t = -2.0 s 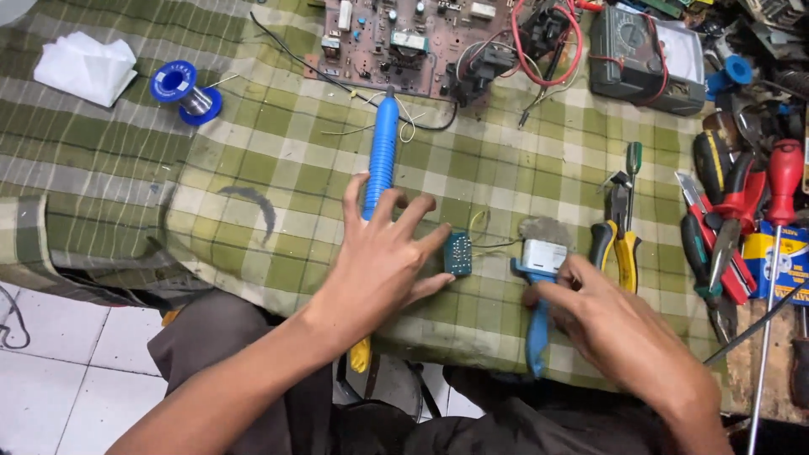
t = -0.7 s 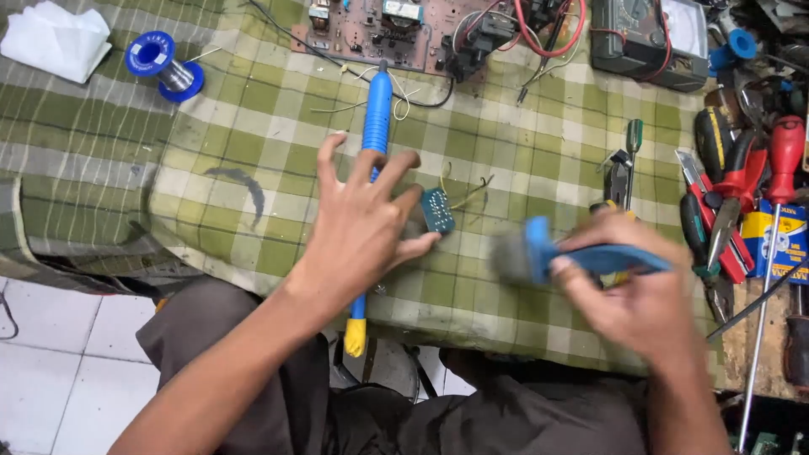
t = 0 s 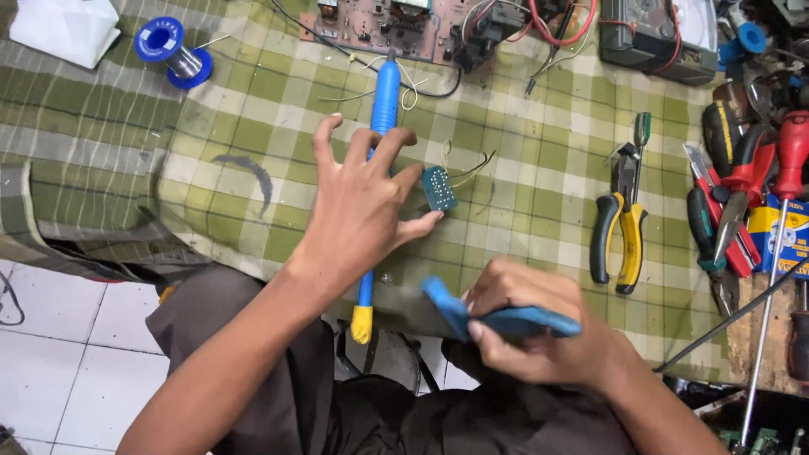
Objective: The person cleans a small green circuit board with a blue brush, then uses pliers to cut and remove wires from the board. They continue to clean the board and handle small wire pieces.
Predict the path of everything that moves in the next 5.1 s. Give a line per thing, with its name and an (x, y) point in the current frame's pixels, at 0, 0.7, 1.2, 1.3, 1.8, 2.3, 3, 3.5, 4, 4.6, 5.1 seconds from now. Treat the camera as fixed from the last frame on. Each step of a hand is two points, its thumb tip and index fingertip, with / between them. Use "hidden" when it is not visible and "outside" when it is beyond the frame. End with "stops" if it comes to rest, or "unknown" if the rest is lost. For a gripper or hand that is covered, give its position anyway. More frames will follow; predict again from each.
blue-handled brush: (487, 320) (489, 309) (441, 311) (436, 296) (475, 302) (568, 270) (576, 163) (518, 220) (618, 206) (614, 329) (651, 245)
small green circuit board: (439, 188) (421, 182) (424, 183) (423, 185) (419, 184) (424, 187) (427, 179) (393, 148) (418, 177) (431, 199) (475, 227)
curved yellow wire piece: (446, 152) (425, 147) (428, 148) (428, 150) (423, 148) (432, 152) (436, 143) (401, 103) (431, 131) (450, 155) (497, 188)
short black wire piece: (474, 169) (452, 161) (457, 163) (456, 165) (453, 165) (459, 168) (464, 158) (432, 118) (461, 153) (475, 181) (516, 215)
left hand: (441, 217)/(412, 172) (423, 206)/(391, 164) (430, 210)/(397, 165) (428, 210)/(395, 169) (426, 212)/(391, 169) (431, 213)/(398, 170) (429, 202)/(405, 158) (395, 181)/(364, 132) (413, 209)/(393, 152) (427, 228)/(411, 170) (463, 253)/(457, 195)
right hand: (470, 319)/(478, 313) (485, 313)/(494, 303) (438, 319)/(437, 299) (426, 320)/(426, 299) (469, 318)/(478, 306) (554, 277)/(565, 280) (568, 169)/(570, 160) (527, 223)/(512, 215) (600, 231)/(599, 226) (590, 348)/(586, 340) (634, 226)/(632, 204)

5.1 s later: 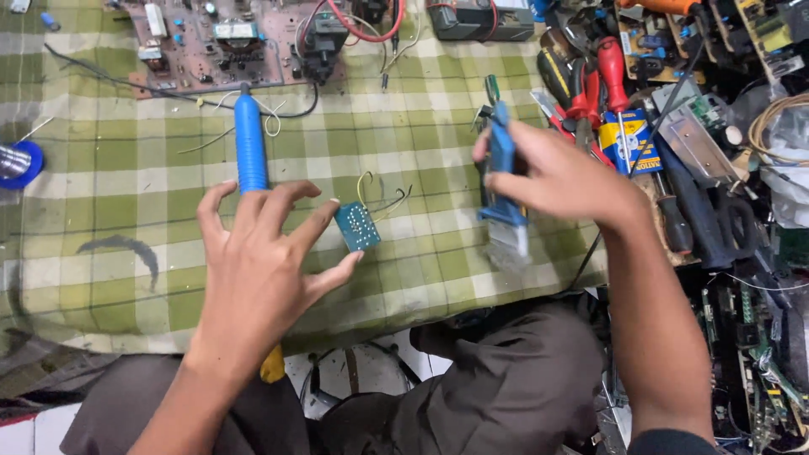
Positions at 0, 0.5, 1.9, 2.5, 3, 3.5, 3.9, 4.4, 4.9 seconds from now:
blue-handled brush: (503, 190) (487, 161) stops
small green circuit board: (358, 226) (357, 218) (367, 234) (374, 236) (371, 232) (316, 202) (320, 205) stops
yellow and black cutting pliers: (431, 187) (431, 187) (431, 187) (522, 171) (595, 95) (443, 193) (422, 209) stops
curved yellow wire piece: (364, 185) (361, 174) (357, 180) (367, 181) (360, 174) (286, 134) (296, 134) (296, 130) (303, 135)
short black wire piece: (389, 202) hidden (402, 195) (411, 198) (408, 190) (345, 148) (354, 152) stops
left hand: (357, 253)/(329, 203) (358, 243)/(330, 201) (397, 255)/(344, 211) (401, 257)/(353, 213) (395, 254)/(348, 208) (354, 222)/(284, 175) (353, 224)/(290, 175) (353, 220)/(291, 172) (354, 224)/(297, 175)
right hand: (492, 177)/(486, 160) (392, 205)/(387, 193) (466, 167)/(484, 137) (494, 185)/(527, 174) (572, 135)/(563, 134) (444, 216)/(431, 235) (428, 231)/(415, 248) (428, 231)/(422, 251) (428, 233)/(425, 252)

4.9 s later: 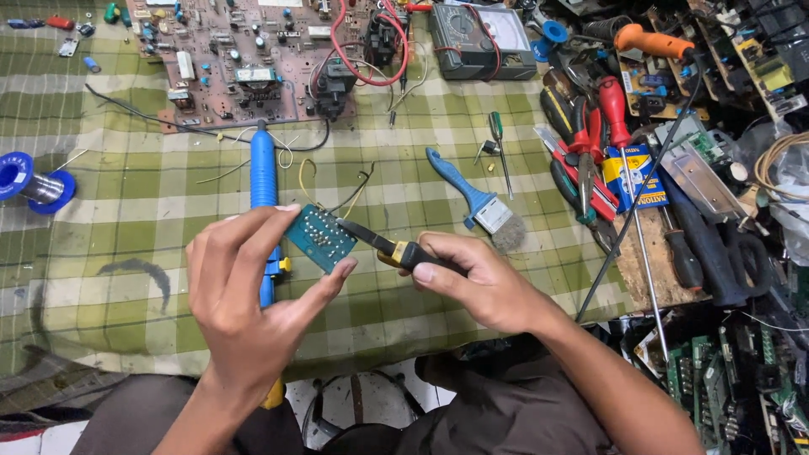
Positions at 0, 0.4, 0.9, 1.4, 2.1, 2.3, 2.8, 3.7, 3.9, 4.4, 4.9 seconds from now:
small green circuit board: (321, 238) (319, 240) (319, 242) (320, 242) (323, 240) (326, 241) (337, 242) (325, 224) (320, 222) (309, 216) (300, 217)
yellow and black cutting pliers: (399, 252) (397, 252) (395, 251) (395, 250) (396, 249) (398, 249) (403, 254) (431, 200) (417, 212) (388, 225) (385, 221)
curved yellow wire piece: (302, 174) (300, 177) (297, 176) (298, 177) (301, 177) (305, 179) (320, 187) (318, 185) (319, 184) (324, 175) (313, 173)
left hand: (349, 257)/(295, 211) (349, 259)/(291, 214) (349, 256)/(293, 219) (349, 256)/(293, 221) (349, 254)/(295, 219) (352, 252)/(299, 215) (367, 259)/(316, 221) (346, 244)/(305, 204) (338, 238)/(305, 201) (313, 231)/(302, 199) (307, 234)/(292, 199)
right hand: (419, 267)/(418, 285) (417, 266)/(412, 285) (415, 265)/(405, 283) (414, 266)/(401, 284) (413, 263)/(402, 279) (406, 271)/(415, 269) (401, 278)/(395, 266) (429, 227)/(436, 242) (420, 240)/(430, 244) (392, 252)/(415, 255) (388, 251)/(416, 251)

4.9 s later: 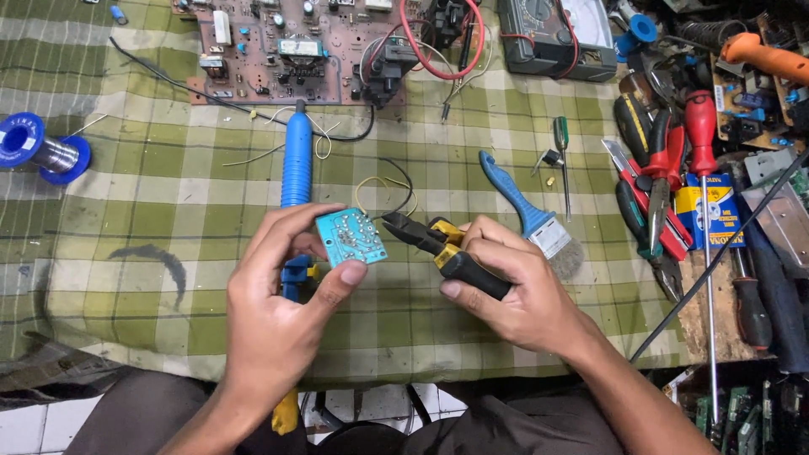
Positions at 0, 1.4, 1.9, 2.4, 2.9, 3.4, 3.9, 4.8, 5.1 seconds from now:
small green circuit board: (350, 238) (403, 260) (399, 262) (400, 265) (403, 271) (400, 268) (389, 264) (378, 255) (378, 255)
yellow and black cutting pliers: (445, 249) (467, 259) (484, 249) (476, 254) (473, 258) (459, 260) (448, 252) (572, 189) (591, 190)
curved yellow wire piece: (369, 183) (411, 199) stops
short black wire piece: (407, 185) (528, 182) stops
left hand: (358, 263)/(340, 211) (416, 301)/(387, 233) (413, 301)/(385, 235) (412, 300)/(386, 240) (416, 300)/(394, 244) (413, 293)/(399, 239) (404, 291)/(392, 238) (562, 433)/(577, 401) outside/(645, 439)
right hand: (444, 285)/(474, 286) (453, 275)/(468, 260) (476, 272)/(513, 274) (466, 279)/(481, 273) (482, 283)/(503, 259) (471, 284)/(473, 248) (468, 277)/(471, 250) (559, 216)/(592, 166) (566, 212)/(615, 172)

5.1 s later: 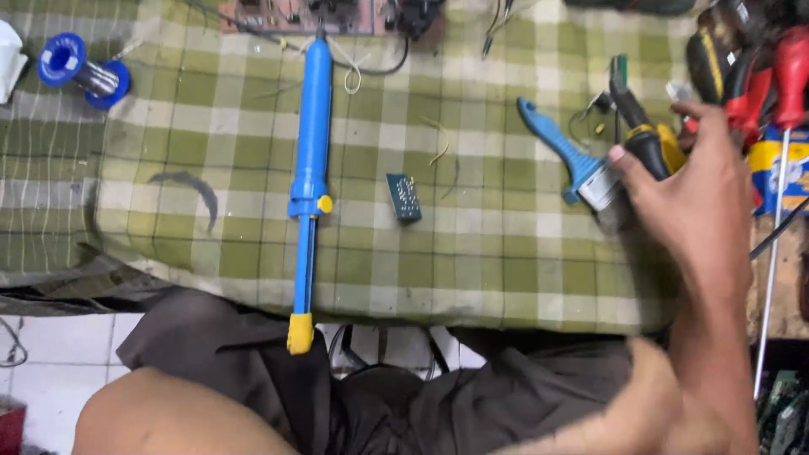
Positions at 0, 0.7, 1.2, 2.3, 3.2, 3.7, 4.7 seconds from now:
yellow and black cutting pliers: (645, 136) (635, 157) stops
straight yellow wire piece: hidden hidden hidden (458, 202) (452, 187) (464, 196) (477, 201)
left hand: (671, 421)/(674, 387) (399, 246)/(421, 207) (337, 187)/(334, 146) (445, 207)/(438, 188) (429, 187)/(409, 185) (432, 201)/(430, 190) (430, 207)/(449, 201)
right hand: (613, 157)/(677, 112) (507, 146)/(510, 108) (462, 18)/(468, 22) (483, 210)/(478, 198) (474, 188)/(486, 175) (487, 210)/(497, 186) (510, 208)/(501, 210)

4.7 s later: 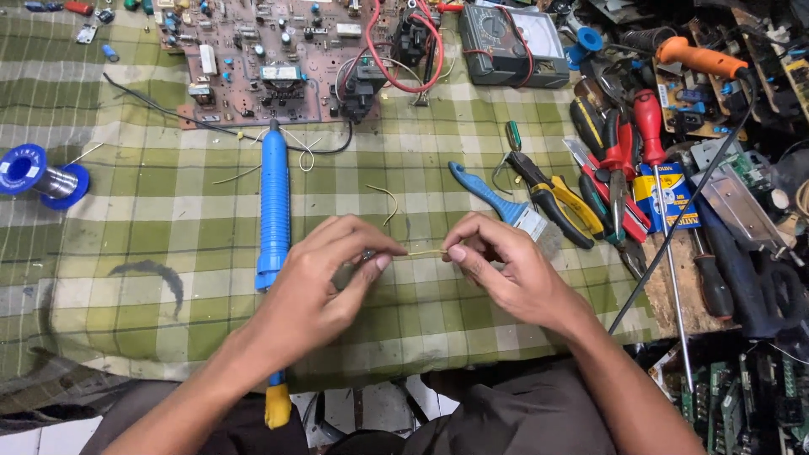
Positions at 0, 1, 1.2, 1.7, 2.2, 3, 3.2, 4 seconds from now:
yellow and black cutting pliers: (551, 196) (551, 196) (551, 196) (540, 185) (551, 187) (484, 257) (473, 265) (466, 270)
straight yellow wire piece: (425, 253) (410, 255) (415, 254) (397, 256) (407, 275) (390, 287) stops
left hand: (386, 264)/(401, 257) (398, 252)/(393, 231) (417, 268)/(402, 234) (402, 265)/(406, 250) (406, 271)/(413, 261) (396, 268)/(396, 254) (391, 270)/(390, 259) (391, 271)/(390, 263)
right hand: (452, 255)/(447, 257) (423, 273)/(424, 270) (416, 279)/(412, 269) (517, 205)/(530, 179) (553, 202)/(570, 195) (471, 286)/(497, 276) (456, 290)/(485, 278) (444, 299)/(473, 280)

